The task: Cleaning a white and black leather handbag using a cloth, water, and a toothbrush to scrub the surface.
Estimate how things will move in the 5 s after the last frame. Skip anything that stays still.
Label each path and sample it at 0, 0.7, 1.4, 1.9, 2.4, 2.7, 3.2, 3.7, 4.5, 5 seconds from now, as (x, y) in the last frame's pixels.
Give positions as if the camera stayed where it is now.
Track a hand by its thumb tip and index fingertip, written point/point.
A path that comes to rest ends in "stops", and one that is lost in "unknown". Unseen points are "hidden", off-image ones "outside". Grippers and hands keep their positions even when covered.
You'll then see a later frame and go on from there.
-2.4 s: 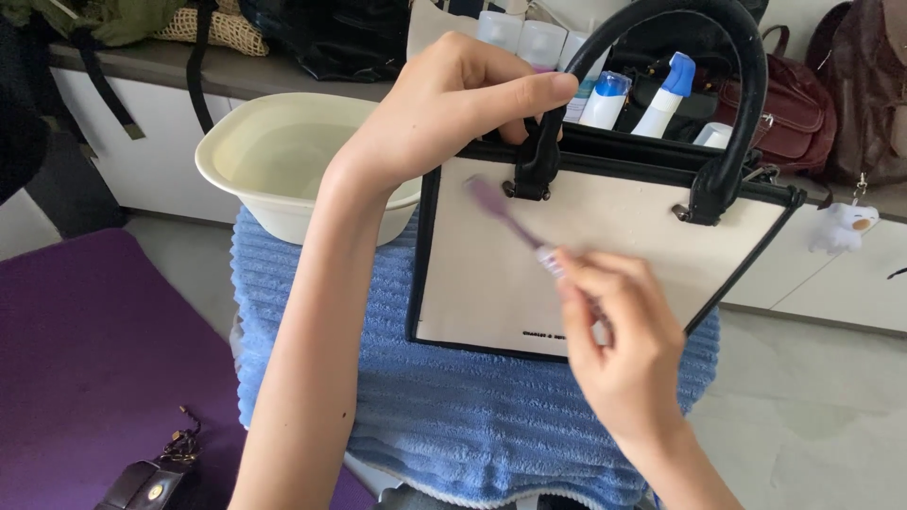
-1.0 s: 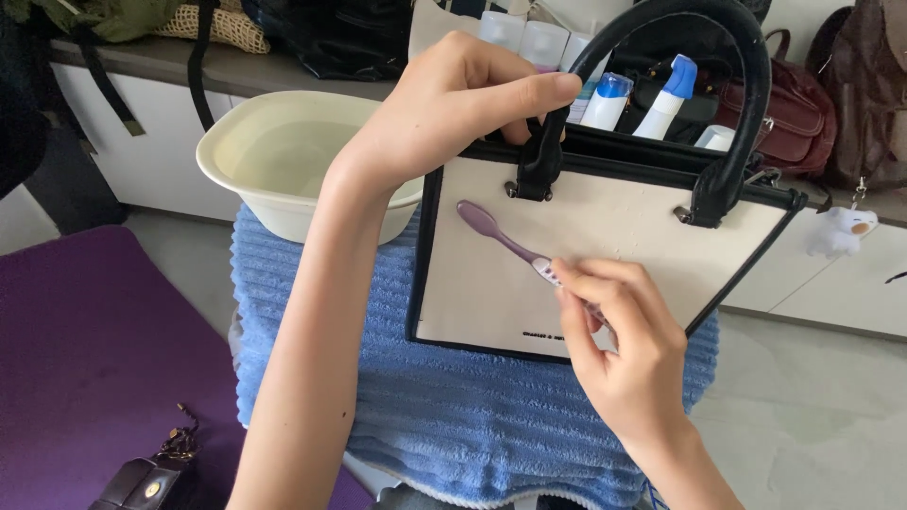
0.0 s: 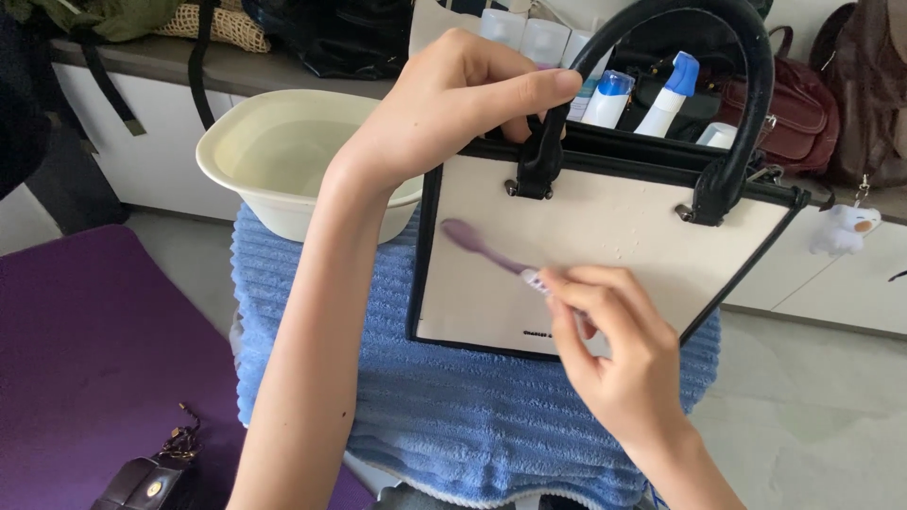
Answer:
purple and white toothbrush: (526, 273) (504, 287) (507, 278) (507, 273) (517, 271) (513, 279) (509, 296) (518, 286) (503, 319) (505, 314)
right hand: (554, 298)/(545, 284) (538, 306)/(525, 298) (542, 294)/(533, 294) (543, 297)/(530, 282) (553, 292)/(539, 281) (551, 294)/(539, 287) (547, 303)/(532, 302) (559, 293)/(545, 293) (540, 319)/(524, 322) (543, 316)/(530, 322)

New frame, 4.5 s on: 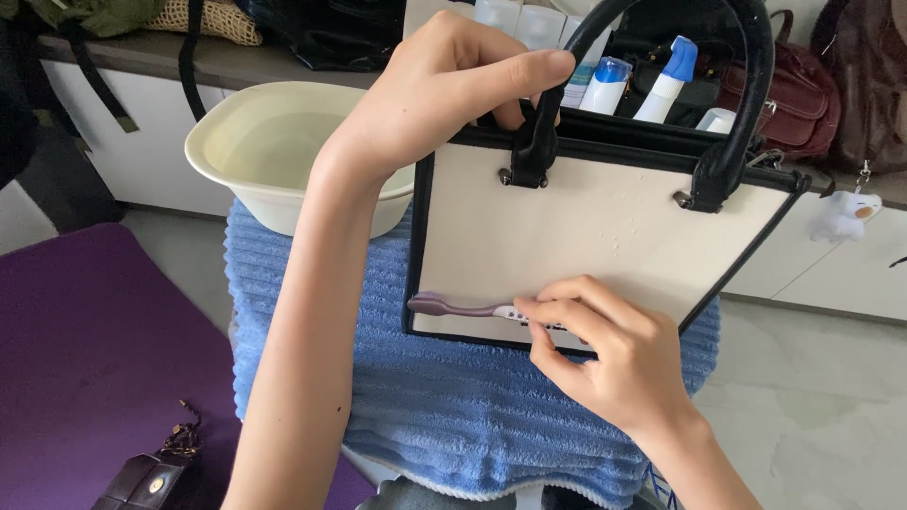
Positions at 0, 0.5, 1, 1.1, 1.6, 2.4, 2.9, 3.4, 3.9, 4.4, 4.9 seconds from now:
purple and white toothbrush: (502, 312) (504, 307) (494, 327) (498, 326) (500, 323) (506, 327) (527, 305) (546, 290) (538, 290) (543, 278) (569, 252)
left hand: (573, 60)/(476, 122) (569, 64)/(471, 118) (565, 62)/(491, 134) (563, 62)/(484, 130) (569, 62)/(479, 125) (577, 69)/(483, 124) (580, 61)/(490, 121) (578, 60)/(501, 132) (578, 61)/(494, 129) (581, 58)/(487, 119) (577, 58)/(490, 123)
right hand: (539, 312)/(523, 315) (542, 309)/(528, 314) (527, 328)/(509, 327) (530, 325)/(514, 327) (530, 324)/(518, 327) (537, 326)/(522, 329) (564, 307)/(552, 311) (587, 296)/(575, 297) (578, 297)/(566, 299) (578, 296)/(568, 288) (602, 277)/(598, 266)

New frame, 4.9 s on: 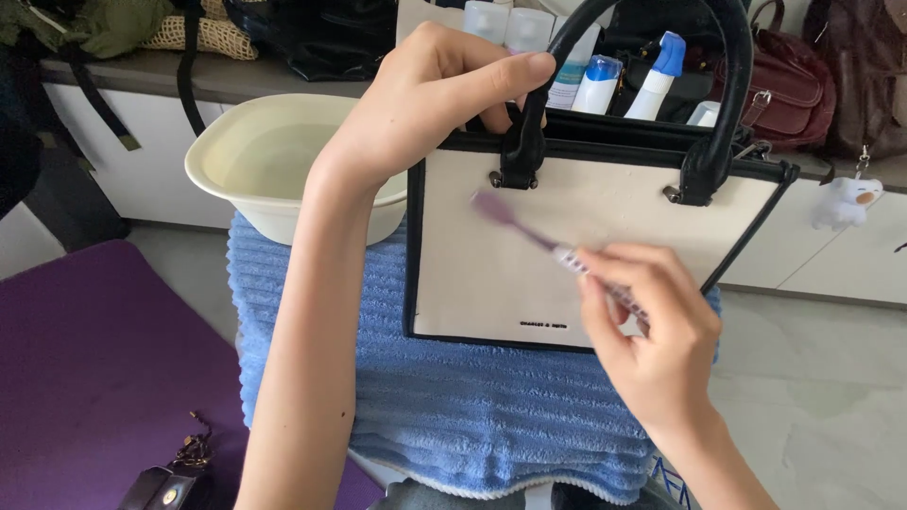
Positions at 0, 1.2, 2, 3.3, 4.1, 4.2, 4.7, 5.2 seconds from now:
purple and white toothbrush: (558, 251) (546, 252) (521, 266) (549, 252) (531, 269) (561, 253) (522, 272) (548, 248)
right hand: (592, 275)/(587, 264) (593, 281)/(563, 258) (574, 284)/(537, 267) (593, 273)/(564, 257) (571, 282)/(547, 273) (593, 274)/(578, 256) (574, 281)/(539, 270) (591, 271)/(566, 251)

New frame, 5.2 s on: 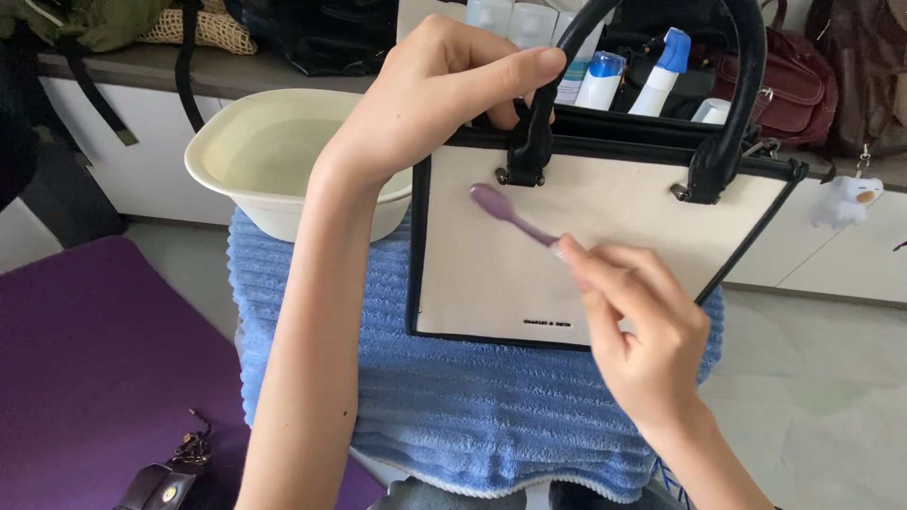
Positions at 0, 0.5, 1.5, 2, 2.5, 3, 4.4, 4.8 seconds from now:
purple and white toothbrush: (553, 244) (530, 257) (546, 240) (518, 252) (525, 251) (545, 245) (516, 271) (540, 263)
right hand: (596, 267)/(571, 246) (578, 278)/(547, 262) (596, 267)/(562, 245) (564, 279)/(534, 254) (571, 282)/(542, 256) (578, 270)/(557, 247) (557, 287)/(529, 272) (583, 282)/(556, 266)

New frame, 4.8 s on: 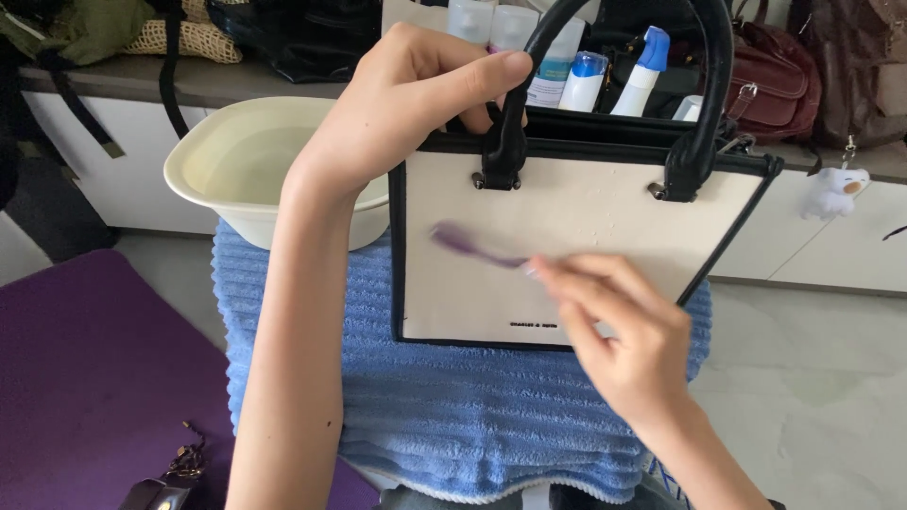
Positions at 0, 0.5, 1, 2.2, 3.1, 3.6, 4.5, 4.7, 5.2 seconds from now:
purple and white toothbrush: (524, 265) (535, 264) (537, 269) (515, 257) (543, 273) (611, 261) (652, 247) (603, 264) (631, 248)
left hand: (527, 62)/(457, 136) (532, 61)/(459, 134) (530, 60)/(454, 133) (529, 62)/(475, 136) (528, 57)/(460, 137) (526, 64)/(460, 138) (524, 61)/(452, 134) (524, 62)/(458, 137) (523, 60)/(433, 122)
right hand: (568, 283)/(540, 268) (566, 281)/(556, 272) (563, 282)/(558, 274) (549, 271)/(536, 257) (572, 287)/(562, 275) (633, 278)/(634, 260) (672, 273)/(675, 250) (625, 285)/(625, 269) (647, 269)/(649, 247)

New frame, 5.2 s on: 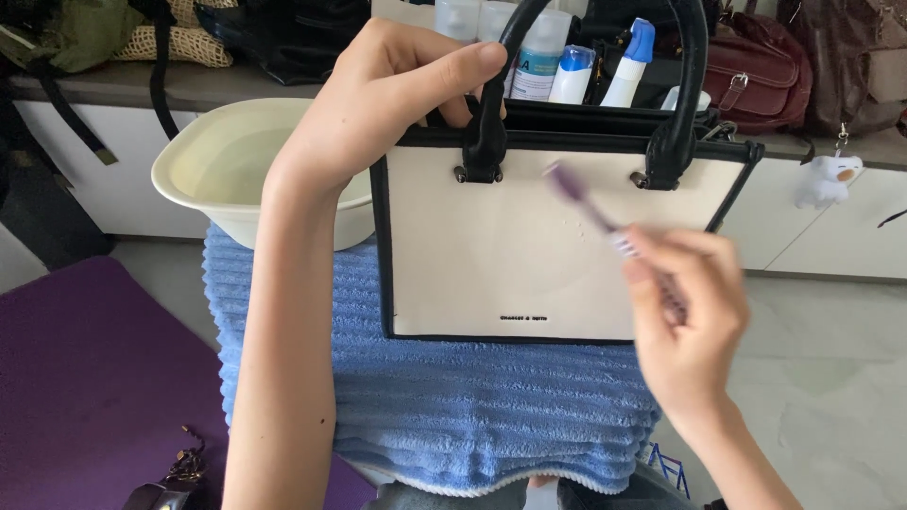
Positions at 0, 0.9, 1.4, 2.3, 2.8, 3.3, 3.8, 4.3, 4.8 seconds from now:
purple and white toothbrush: (618, 238) (580, 242) (546, 268) (624, 257) (656, 267) (631, 287) (654, 281) (650, 290) (626, 304)
left hand: (500, 52)/(413, 115) (503, 53)/(441, 131) (504, 50)/(438, 129) (497, 54)/(456, 129) stops
right hand: (634, 259)/(635, 237) (606, 261)/(601, 243) (574, 283)/(564, 268) (647, 272)/(645, 254) (670, 284)/(676, 265) (652, 301)/(646, 288) (672, 294)/(673, 281) (673, 297)/(670, 289) (652, 312)/(644, 303)

